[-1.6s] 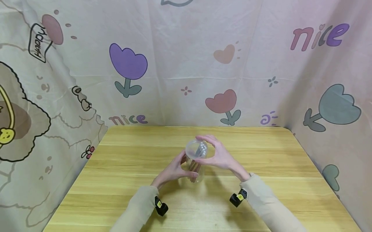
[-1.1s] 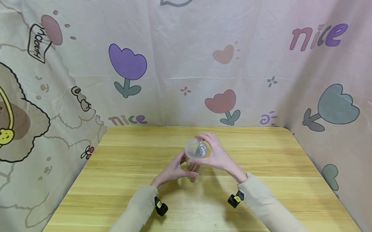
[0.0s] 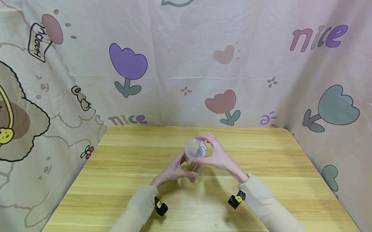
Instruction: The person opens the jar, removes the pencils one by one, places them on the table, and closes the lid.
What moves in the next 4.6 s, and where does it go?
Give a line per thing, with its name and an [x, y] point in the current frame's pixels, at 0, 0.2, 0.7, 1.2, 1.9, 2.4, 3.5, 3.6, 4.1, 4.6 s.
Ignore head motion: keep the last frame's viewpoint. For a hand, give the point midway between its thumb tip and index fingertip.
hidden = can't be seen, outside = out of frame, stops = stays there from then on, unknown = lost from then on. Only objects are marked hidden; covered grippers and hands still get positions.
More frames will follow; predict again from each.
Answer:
translucent round jar lid: [196, 149] [196, 149] [197, 147] [204, 147] [213, 154] [216, 164] [210, 184] stops
right hand: [191, 151] [191, 150] [194, 148] [201, 148] [210, 155] [213, 165] [206, 187] stops

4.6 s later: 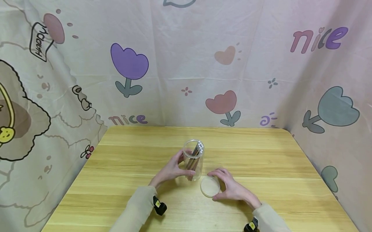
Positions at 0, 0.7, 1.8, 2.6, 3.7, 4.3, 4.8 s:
yellow pencil: hidden hidden hidden hidden [199, 145] [210, 135] [223, 130]
right hand: [207, 190] [211, 165] [198, 150] [193, 150] [204, 131] [223, 119] [244, 111]

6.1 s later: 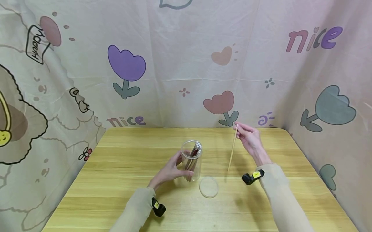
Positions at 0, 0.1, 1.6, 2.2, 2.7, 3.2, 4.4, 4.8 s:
yellow pencil: [232, 149] [232, 150] [225, 164] stops
right hand: [233, 125] [232, 127] [221, 144] [220, 147] [220, 147] [220, 147] [221, 146] [221, 142]

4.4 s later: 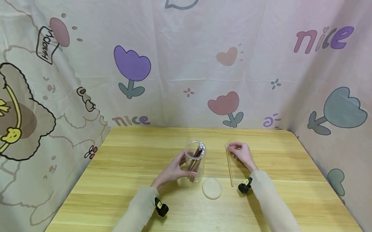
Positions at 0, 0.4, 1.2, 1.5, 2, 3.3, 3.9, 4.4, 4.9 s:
right hand: [225, 147] [225, 144] [213, 144] [210, 146] [202, 153] [195, 153] [194, 150] stops

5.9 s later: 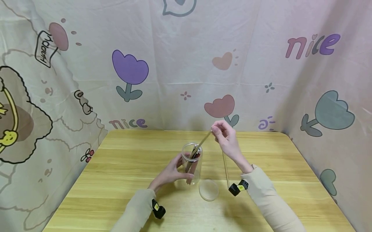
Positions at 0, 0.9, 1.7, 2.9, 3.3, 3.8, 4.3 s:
yellow pencil: [199, 145] [222, 133] [230, 140] [235, 167] [233, 167] [231, 168] [230, 168]
right hand: [209, 129] [242, 116] [245, 125] [231, 145] [229, 146] [227, 147] [224, 149]

